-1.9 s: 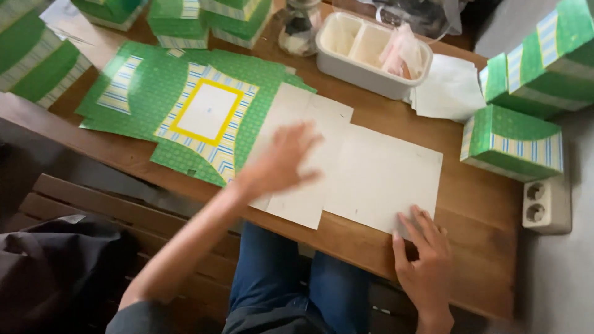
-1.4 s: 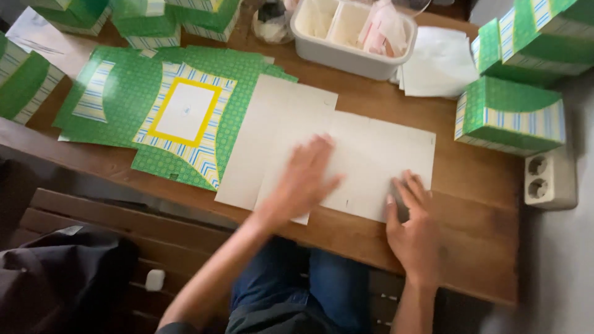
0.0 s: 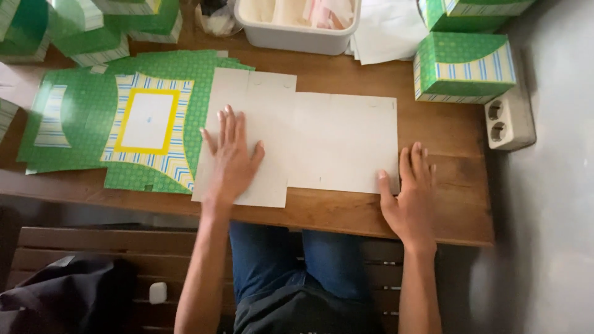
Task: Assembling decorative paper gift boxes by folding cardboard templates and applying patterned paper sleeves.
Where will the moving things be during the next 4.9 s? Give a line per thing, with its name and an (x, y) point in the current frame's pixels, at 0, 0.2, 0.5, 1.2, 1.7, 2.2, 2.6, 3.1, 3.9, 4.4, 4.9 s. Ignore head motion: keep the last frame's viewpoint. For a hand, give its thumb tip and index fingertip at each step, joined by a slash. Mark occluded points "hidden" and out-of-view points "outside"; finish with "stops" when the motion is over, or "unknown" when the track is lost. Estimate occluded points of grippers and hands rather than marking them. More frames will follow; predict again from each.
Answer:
green and white cardboard box template: (292, 139) (294, 142) (293, 140) (284, 141) (283, 142) (276, 140) stops
left hand: (261, 144)/(241, 115) (321, 176)/(320, 143) (360, 199)/(362, 163) (349, 191)/(356, 148) (364, 162)/(381, 120) (355, 160)/(365, 114) (359, 169)/(360, 107) (359, 180)/(353, 127) (358, 179)/(349, 135) stops
right hand: (380, 171)/(402, 150) (383, 174)/(400, 151) (368, 184)/(393, 148) (360, 190)/(368, 163) (357, 190)/(365, 162) (363, 152)/(375, 134) (366, 103)/(374, 95) (370, 105)/(375, 93) (360, 144)/(375, 106) (358, 178)/(366, 93) (359, 167)/(365, 99)

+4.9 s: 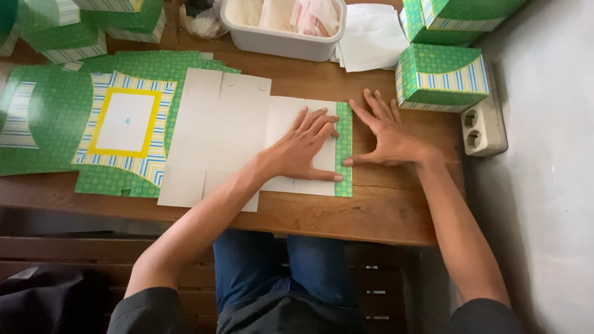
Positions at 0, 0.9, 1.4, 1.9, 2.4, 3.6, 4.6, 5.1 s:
left hand: (343, 183)/(334, 139) (343, 183)/(335, 139) (342, 182)/(335, 138) (342, 183)/(336, 139) (343, 184)/(336, 139) (342, 185)/(338, 138) (275, 274)/(295, 228) unknown
right hand: (344, 170)/(349, 103) (351, 121)/(353, 104) (345, 150)/(355, 100) (340, 176)/(353, 104) (344, 149)/(355, 103) (342, 172)/(347, 109) (362, 143)/(354, 141) (359, 146)/(354, 143)

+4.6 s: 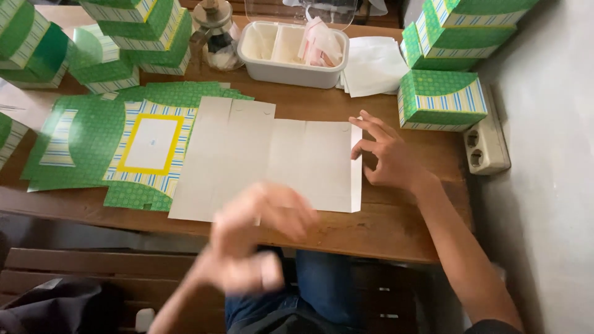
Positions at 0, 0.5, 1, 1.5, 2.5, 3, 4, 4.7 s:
green and white cardboard box template: (269, 163) (268, 162) (269, 162) (273, 160) (281, 164) (268, 159) (291, 160) (288, 162)
right hand: (366, 161)/(358, 160) (363, 165)/(358, 162) (363, 167)/(358, 163) (362, 154)/(358, 148) (371, 137)/(374, 135) (375, 143)/(387, 152) (375, 138)/(386, 161) (360, 157)/(357, 143)

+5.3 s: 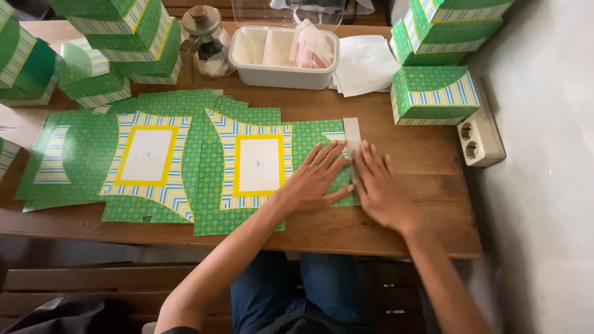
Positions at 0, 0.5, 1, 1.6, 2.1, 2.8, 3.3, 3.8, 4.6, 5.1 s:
left hand: (355, 191)/(350, 165) (347, 193)/(348, 164) (349, 197)/(344, 169) (350, 198)/(345, 169) (350, 198)/(345, 168) (351, 198)/(347, 159) stops
right hand: (354, 180)/(352, 153) (355, 222)/(357, 189) (360, 198)/(353, 174) (354, 155)/(353, 131) (354, 140)/(364, 118) (354, 184)/(359, 155) (350, 228)/(354, 196) (356, 194)/(354, 169) (353, 158)/(354, 137) (355, 205)/(353, 179)

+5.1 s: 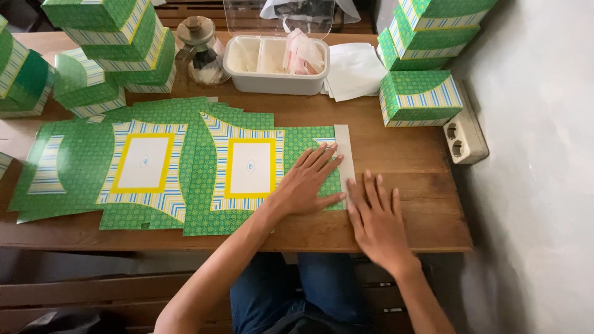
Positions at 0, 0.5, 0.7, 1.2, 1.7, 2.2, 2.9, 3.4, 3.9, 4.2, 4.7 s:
green and white cardboard box template: (272, 171) (272, 170) (272, 170) (271, 170) (272, 170) (272, 170) (273, 170) (273, 170) (305, 172) (319, 191) (286, 193)
left hand: (346, 198)/(343, 158) (345, 196)/(343, 155) (345, 197)/(343, 157) (345, 197)/(343, 157) (346, 197)/(343, 157) (345, 197)/(343, 157) (346, 198)/(343, 158) (345, 181)/(331, 138) (368, 236)/(375, 218) (344, 280)/(354, 238) (284, 227)/(280, 208)
right hand: (351, 204)/(348, 179) (352, 224)/(352, 195) (355, 207)/(351, 182) (351, 169)/(347, 150) (349, 154)/(344, 135) (353, 196)/(347, 172) (352, 194)/(346, 172) (357, 168)/(337, 156) (382, 159)/(388, 150) (408, 177)/(401, 179) (340, 230)/(339, 213)

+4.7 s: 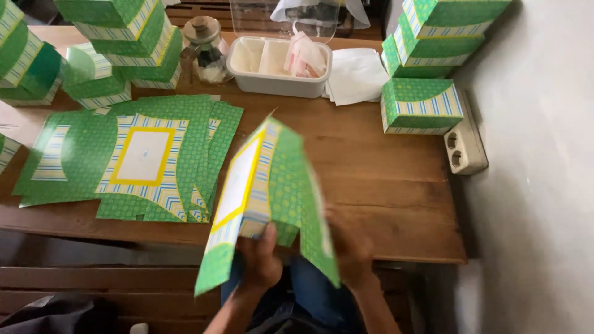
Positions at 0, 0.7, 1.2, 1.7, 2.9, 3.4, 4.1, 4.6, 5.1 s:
green and white cardboard box template: (277, 190) (317, 165) (317, 162) (308, 161) (309, 161) (308, 162) (316, 163) (314, 163) (308, 164)
left hand: (273, 224)/(270, 205) (350, 175)/(337, 157) (308, 253)/(316, 221) (310, 250)/(304, 225) (326, 273)/(333, 229) stops
right hand: (329, 231)/(328, 214) (316, 231)/(303, 242) (328, 240)/(313, 237) (359, 250)/(353, 246) (338, 252)/(337, 229) (337, 226)/(345, 193) (342, 247)/(344, 216) (338, 266)/(340, 240) (342, 255)/(339, 234)

